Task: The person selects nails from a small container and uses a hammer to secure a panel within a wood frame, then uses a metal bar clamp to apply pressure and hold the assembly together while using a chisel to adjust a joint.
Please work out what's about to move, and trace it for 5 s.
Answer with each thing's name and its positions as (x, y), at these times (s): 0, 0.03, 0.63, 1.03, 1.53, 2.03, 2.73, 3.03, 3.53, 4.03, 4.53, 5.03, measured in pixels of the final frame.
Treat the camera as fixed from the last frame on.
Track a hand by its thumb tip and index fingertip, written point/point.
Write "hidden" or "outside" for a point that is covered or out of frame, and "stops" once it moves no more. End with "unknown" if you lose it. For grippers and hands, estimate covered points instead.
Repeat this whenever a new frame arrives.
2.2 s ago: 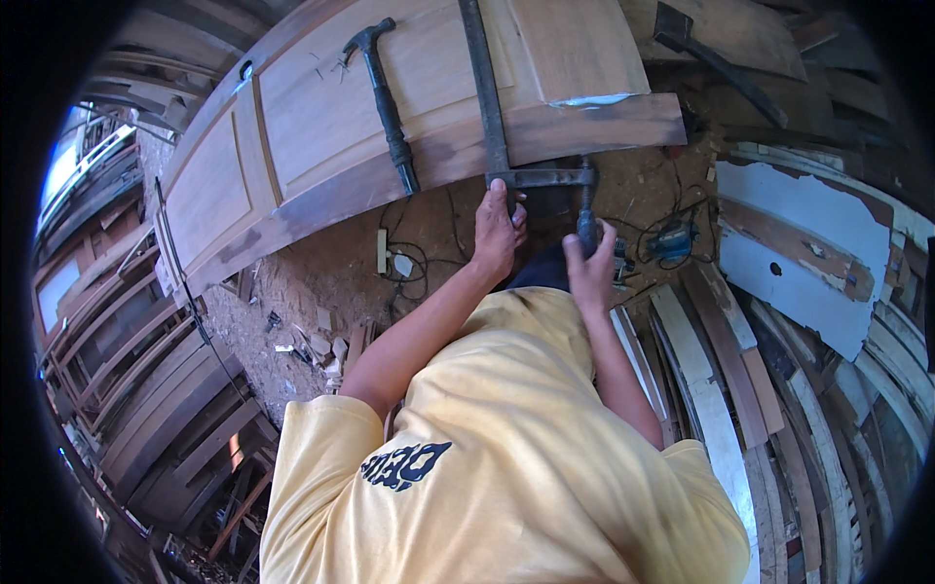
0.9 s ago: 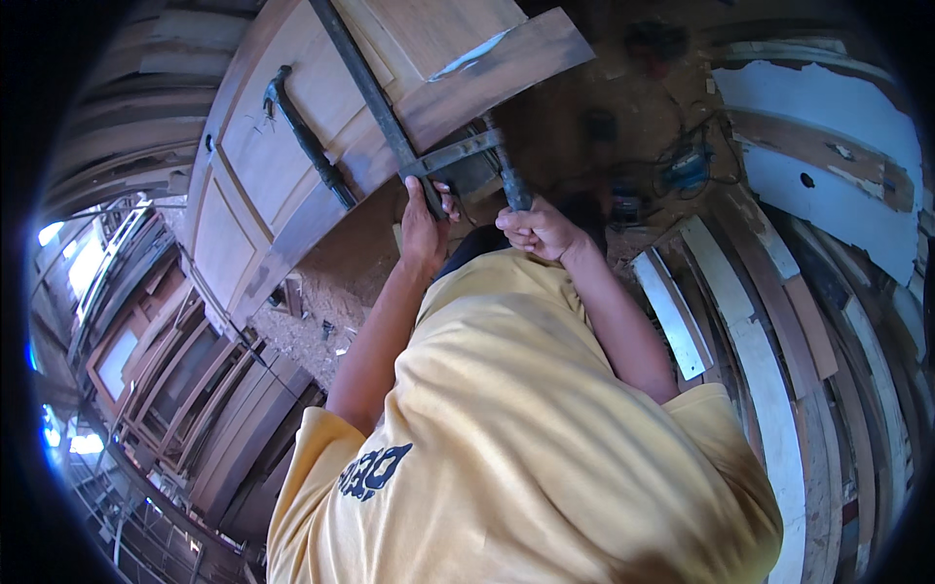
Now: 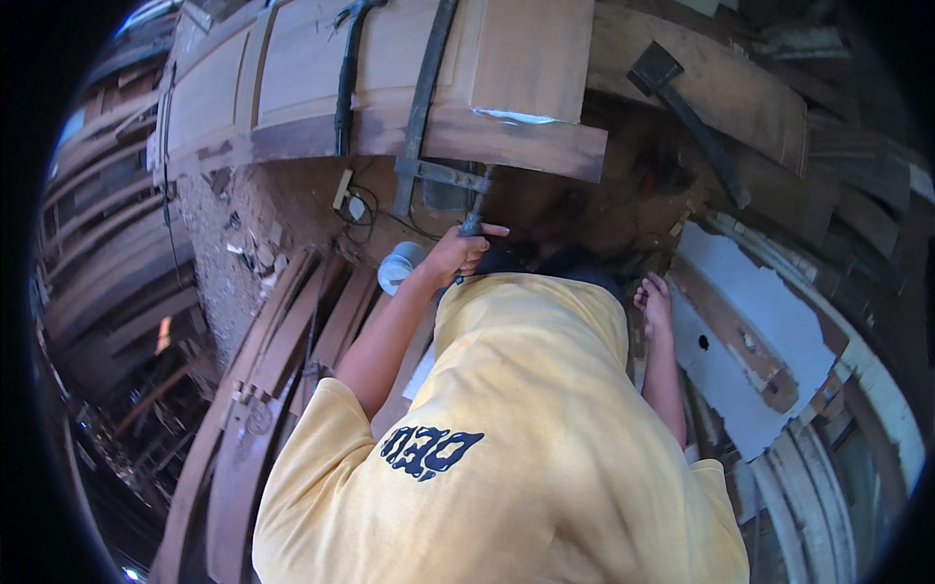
black claw hammer: (348, 70) (348, 70) (348, 70) (348, 70) (348, 70) (348, 70) (348, 70) (348, 70) (348, 70) (348, 70) (348, 70) (361, 54)
left hand: (486, 247)/(503, 234) (487, 246)/(503, 234) (495, 237)/(490, 245) (440, 243)/(467, 253) (471, 273)/(486, 276) (527, 296)/(535, 301) (548, 297)/(554, 302) (529, 292)/(533, 299) (484, 290)/(483, 298) (423, 253)/(420, 261) (322, 75)/(311, 74) (323, 42)/(316, 46)
right hand: (644, 279)/(646, 272) (647, 273)/(649, 265) (538, 114)/(522, 84) (488, 103)/(477, 22) (499, 107)/(457, 65) (537, 100)/(492, 113) (583, 107)/(543, 109) (591, 114)/(549, 115) (783, 140)/(791, 137) (782, 139)/(785, 137) (486, 49)/(473, 26) (357, 68)/(367, 60)

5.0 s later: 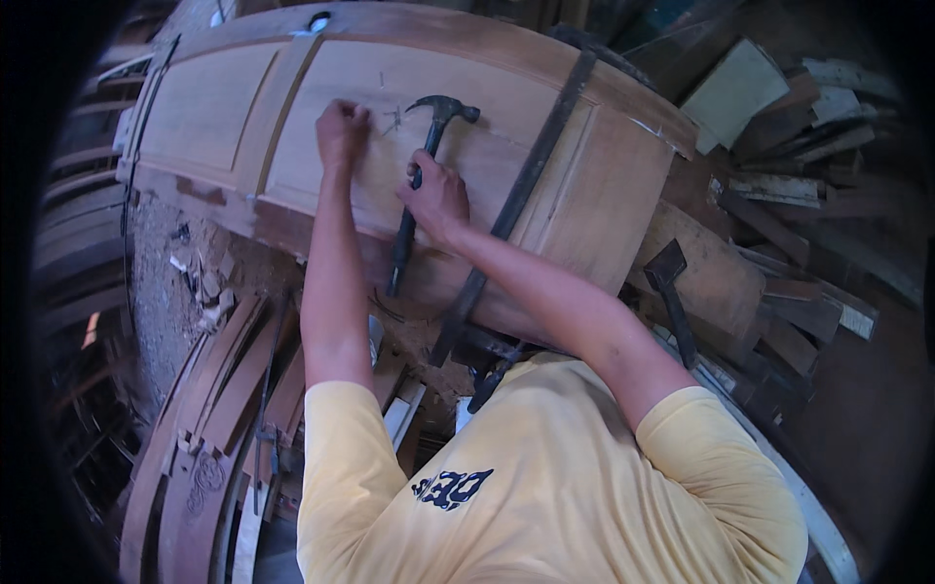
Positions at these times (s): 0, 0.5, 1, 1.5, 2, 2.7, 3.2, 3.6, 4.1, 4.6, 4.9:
black claw hammer: (419, 172) (581, 168) (707, 227) (699, 204) (686, 173) (691, 147) (689, 152) (682, 147) (670, 147) (676, 143) (686, 137)
small metal nail: hidden (416, 119) (609, 106) (611, 110) (615, 110) (615, 97) (616, 101) (619, 101) hidden hidden hidden
left hand: (361, 111)/(350, 109) (430, 109)/(425, 103) (604, 106)/(603, 98) (606, 110)/(605, 105) (608, 107)/(609, 103) (611, 97)/(611, 94) (611, 99)/(612, 94) (617, 100)/(618, 96) (616, 101)/(616, 96) (615, 103)/(615, 98) (602, 103)/(609, 83)
right hand: (406, 183)/(418, 174) (579, 224)/(586, 197) (687, 260)/(697, 238) (682, 236)/(689, 217) (671, 209)/(682, 185) (677, 179)/(695, 142) (677, 187)/(694, 151) (670, 181)/(686, 143) (660, 184)/(670, 145) (670, 180)/(679, 143) (675, 173)/(690, 138)

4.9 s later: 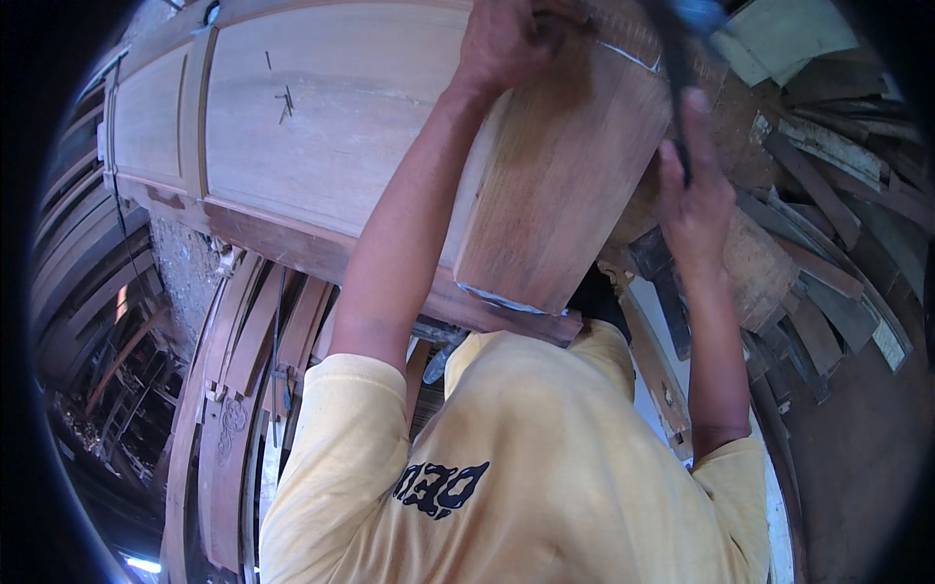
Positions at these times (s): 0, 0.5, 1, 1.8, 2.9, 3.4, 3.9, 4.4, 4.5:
black claw hammer: (679, 91) (665, 85) (666, 97) (683, 119) (733, 236) (721, 209) (709, 135) (700, 125) (691, 122)
small metal nail: (267, 60) (267, 60) (267, 60) (267, 60) (636, 20) (636, 28) stops
left hand: (560, 22)/outside (539, 22)/outside outside (274, 104)/(257, 97) (617, 16)/(615, 5) (619, 19)/(611, 9) (623, 22)/(618, 16) (625, 27)/(623, 21) (626, 26)/(623, 22)
right hand: (669, 141)/(696, 88) (655, 136)/(666, 75) (658, 147)/(674, 98) (670, 160)/(699, 106) (711, 264)/(741, 230) (703, 233)/(737, 195) (690, 167)/(726, 118) (685, 158)/(720, 113) (682, 158)/(712, 113)

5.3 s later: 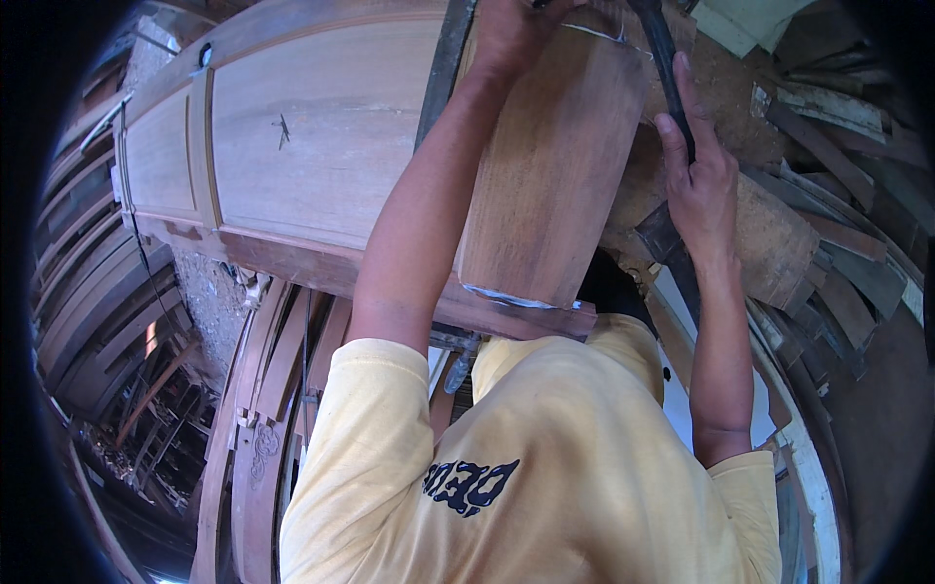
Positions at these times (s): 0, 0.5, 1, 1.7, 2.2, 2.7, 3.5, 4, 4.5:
black claw hammer: (669, 79) (669, 82) (653, 84) (654, 73) (698, 97) (653, 80) (702, 126) (729, 183) (724, 183)
small metal nail: hidden hidden hidden hidden hidden hidden (290, 113) (297, 106) (433, 48)
left hand: (584, 2)/outside (584, 6)/(581, 2) (589, 9)/(585, 4) (549, 1)/outside outside (436, 41)/(405, 9) (281, 126)/(269, 122) (287, 112)/(283, 97) (422, 49)/(424, 32)
right hand: (662, 120)/(684, 63) (662, 123)/(681, 66) (658, 125)/(670, 68) (655, 121)/(665, 68) (669, 122)/(698, 73) (645, 121)/(656, 63) (677, 168)/(714, 123) (700, 210)/(737, 174) (706, 213)/(741, 178)

